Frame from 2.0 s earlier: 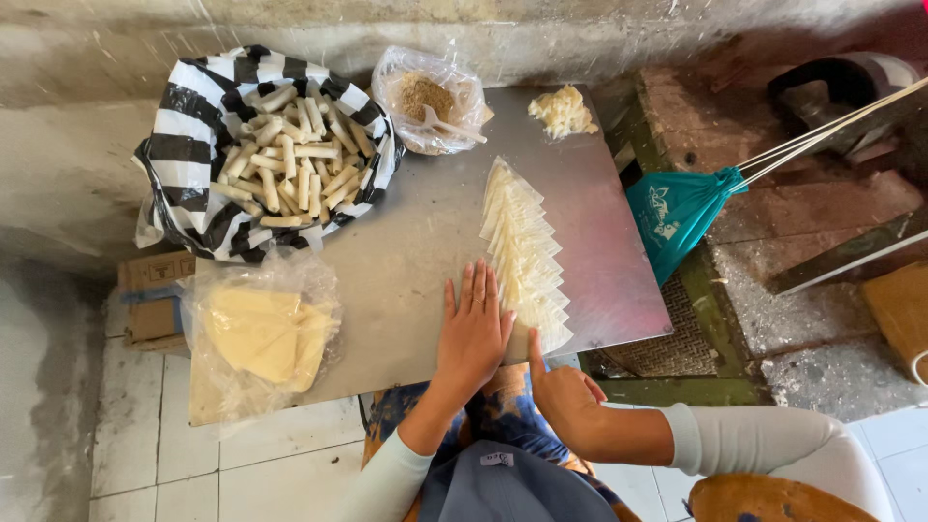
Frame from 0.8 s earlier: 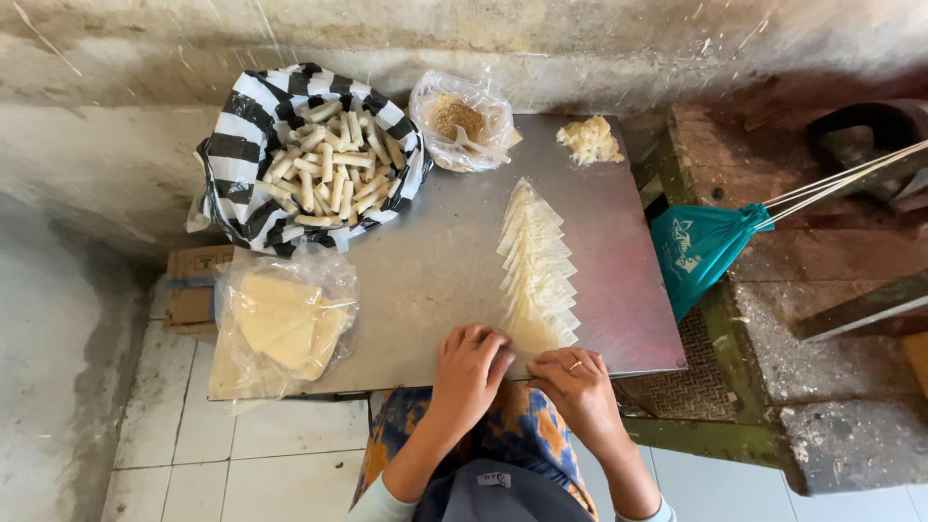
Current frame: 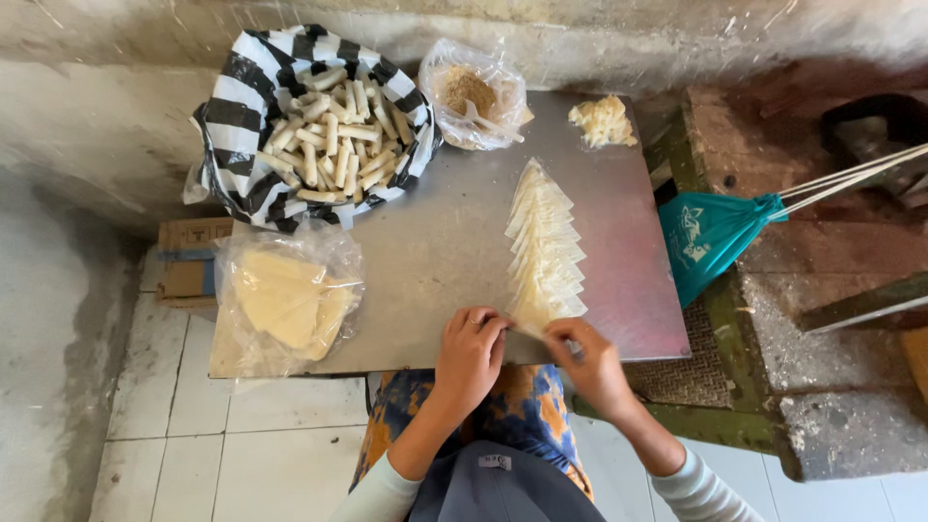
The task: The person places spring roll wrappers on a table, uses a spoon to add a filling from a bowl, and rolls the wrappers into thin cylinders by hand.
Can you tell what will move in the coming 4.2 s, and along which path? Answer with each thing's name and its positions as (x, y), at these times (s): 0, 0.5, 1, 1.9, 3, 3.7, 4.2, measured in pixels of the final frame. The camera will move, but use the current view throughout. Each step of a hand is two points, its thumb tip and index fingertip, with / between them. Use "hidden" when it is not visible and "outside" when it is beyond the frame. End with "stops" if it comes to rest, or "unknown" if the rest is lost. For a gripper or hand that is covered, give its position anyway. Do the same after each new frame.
white plastic spoon: (490, 126) (490, 126) (490, 126) (490, 126) (507, 107) (521, 161) (493, 264)
triangular spring roll wrapper: (531, 322) (563, 176) (454, 232) (447, 275) stops
left hand: (501, 334)/(509, 324) (491, 329)/(501, 312) (422, 286)/(413, 266) stops
right hand: (551, 344)/(552, 333) (577, 189)/(578, 180) (470, 251)/(467, 241) (505, 152)/(536, 110) (538, 111)/(525, 106) (559, 160)/(542, 158) (522, 260)/(510, 257)

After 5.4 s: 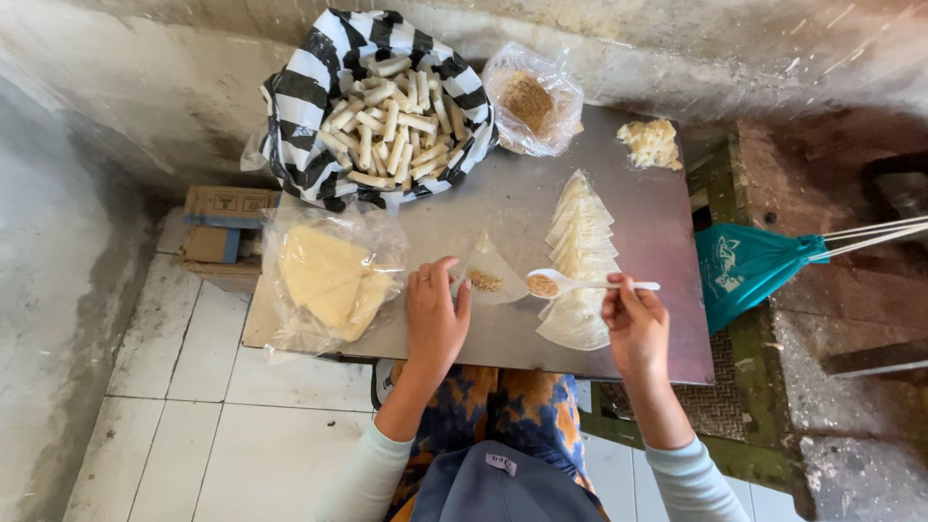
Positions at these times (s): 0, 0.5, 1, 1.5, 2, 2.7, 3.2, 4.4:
white plastic spoon: (589, 284) (619, 328) (623, 326) (643, 317) (631, 319) (638, 289) (560, 113) (549, 124)
triangular spring roll wrapper: (573, 325) (573, 325) (573, 325) (572, 325) (533, 335) (520, 339) stops
left hand: (466, 285)/(455, 262) (548, 331)/(536, 321) (549, 329)/(539, 319) (547, 331)/(536, 326) (505, 340)/(494, 335) (475, 321)/(461, 312) (456, 294)/(444, 291) (503, 354)/(498, 345)
right hand: (628, 283)/(613, 280) (655, 335)/(645, 331) (660, 335)/(650, 329) (682, 327)/(666, 321) (662, 332)/(656, 327) (682, 292)/(664, 288) (578, 113)/(575, 97) (541, 357)/(555, 342)

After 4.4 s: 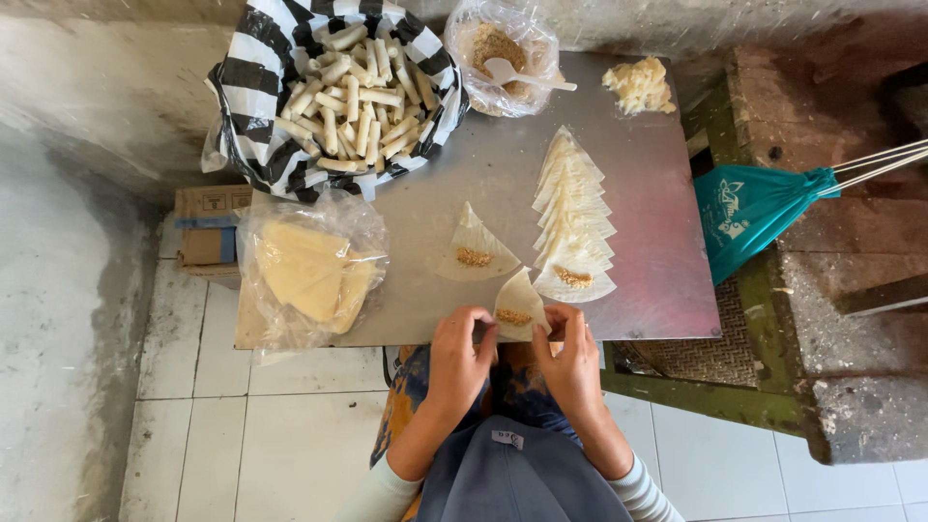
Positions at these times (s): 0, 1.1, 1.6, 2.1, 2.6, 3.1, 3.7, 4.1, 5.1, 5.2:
triangular spring roll wrapper: (474, 251) (474, 251) (474, 251) (474, 251) (474, 251) (474, 251) (474, 251) (470, 246) (459, 234) (461, 236)
triangular spring roll wrapper: (516, 309) (516, 289) (513, 296) (515, 307) (519, 320) (515, 293) hidden hidden hidden hidden
left hand: (495, 329)/(488, 321) (506, 312)/(495, 288) (501, 318)/(501, 307) (505, 321)/(502, 316) (510, 327)/(491, 311) (445, 284)/(419, 261) (446, 271)/(429, 268) (451, 276)/(434, 257) (457, 257)/(443, 240) (457, 253)/(445, 237)
right hand: (536, 327)/(549, 310) (517, 313)/(525, 298) (524, 317)/(521, 307) (523, 328)/(525, 319) (540, 348)/(529, 325) (547, 302)/(524, 260) (438, 139)/(448, 90) (493, 259)/(504, 244) (462, 247)/(455, 223) (461, 250)/(460, 232)

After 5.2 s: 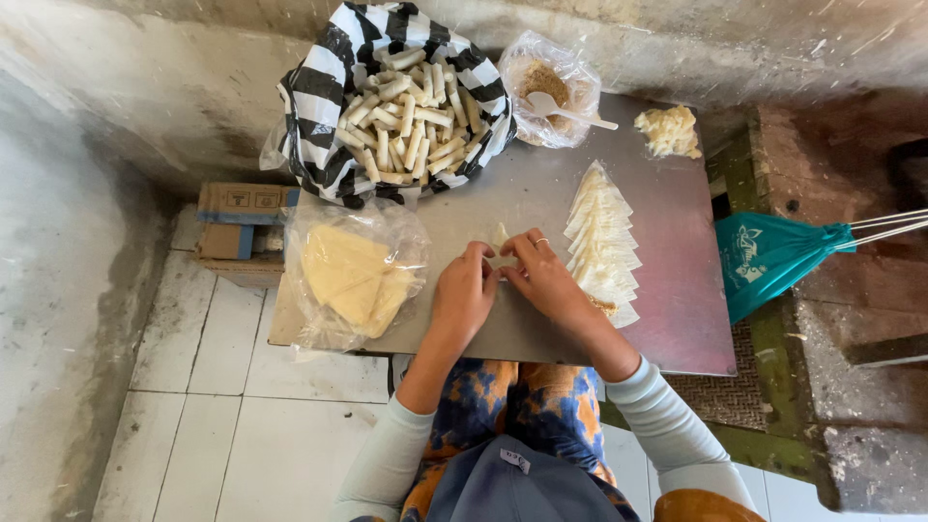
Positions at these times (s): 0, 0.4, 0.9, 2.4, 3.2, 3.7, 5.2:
triangular spring roll wrapper: (500, 257) (501, 264) (501, 256) (495, 236) hidden hidden hidden
triangular spring roll wrapper: (612, 307) (612, 307) (612, 307) (612, 307) (620, 306) (626, 297) (587, 321)
left hand: (498, 272)/(489, 256) (495, 274)/(491, 269) (498, 269)/(491, 264) (492, 264)/(483, 228) (541, 233)/(517, 218) (584, 306)/(575, 297) (563, 364)/(563, 328)
right hand: (505, 270)/(506, 252) (512, 273)/(514, 265) (514, 267)/(515, 259) (666, 300)/(676, 283) (638, 314)/(646, 309) (621, 312)/(630, 310) (584, 352)/(607, 336)

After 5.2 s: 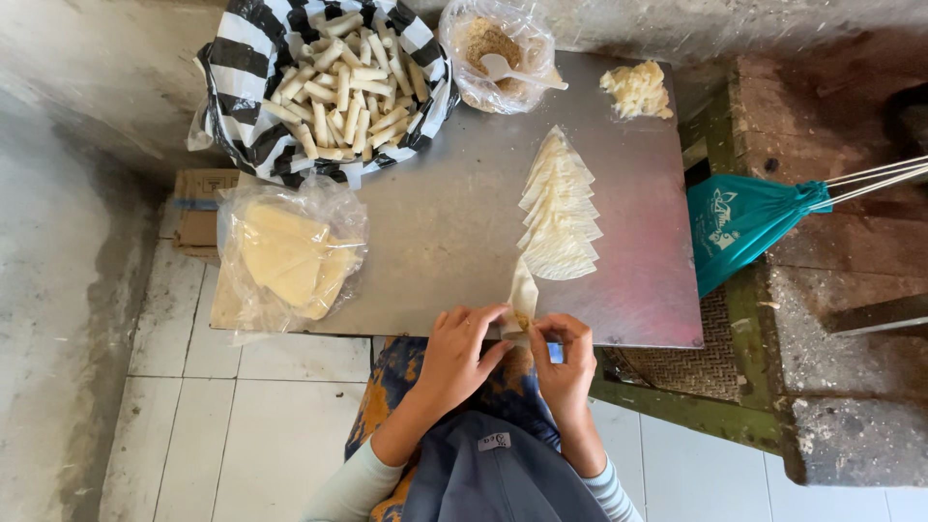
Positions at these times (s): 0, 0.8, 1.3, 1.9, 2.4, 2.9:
triangular spring roll wrapper: (522, 300) (520, 295) (520, 293) (517, 291) (514, 303) (518, 277)
left hand: (507, 344)/(503, 307) (506, 317)/(506, 310) (508, 308)/(501, 304) (508, 309)/(503, 307) (503, 312)/(488, 293) (492, 312)/(482, 288)
right hand: (532, 330)/(554, 314) (526, 316)/(536, 288) (526, 313)/(531, 307) (530, 308)/(529, 304) (544, 349)/(525, 315) (592, 260)/(549, 203)

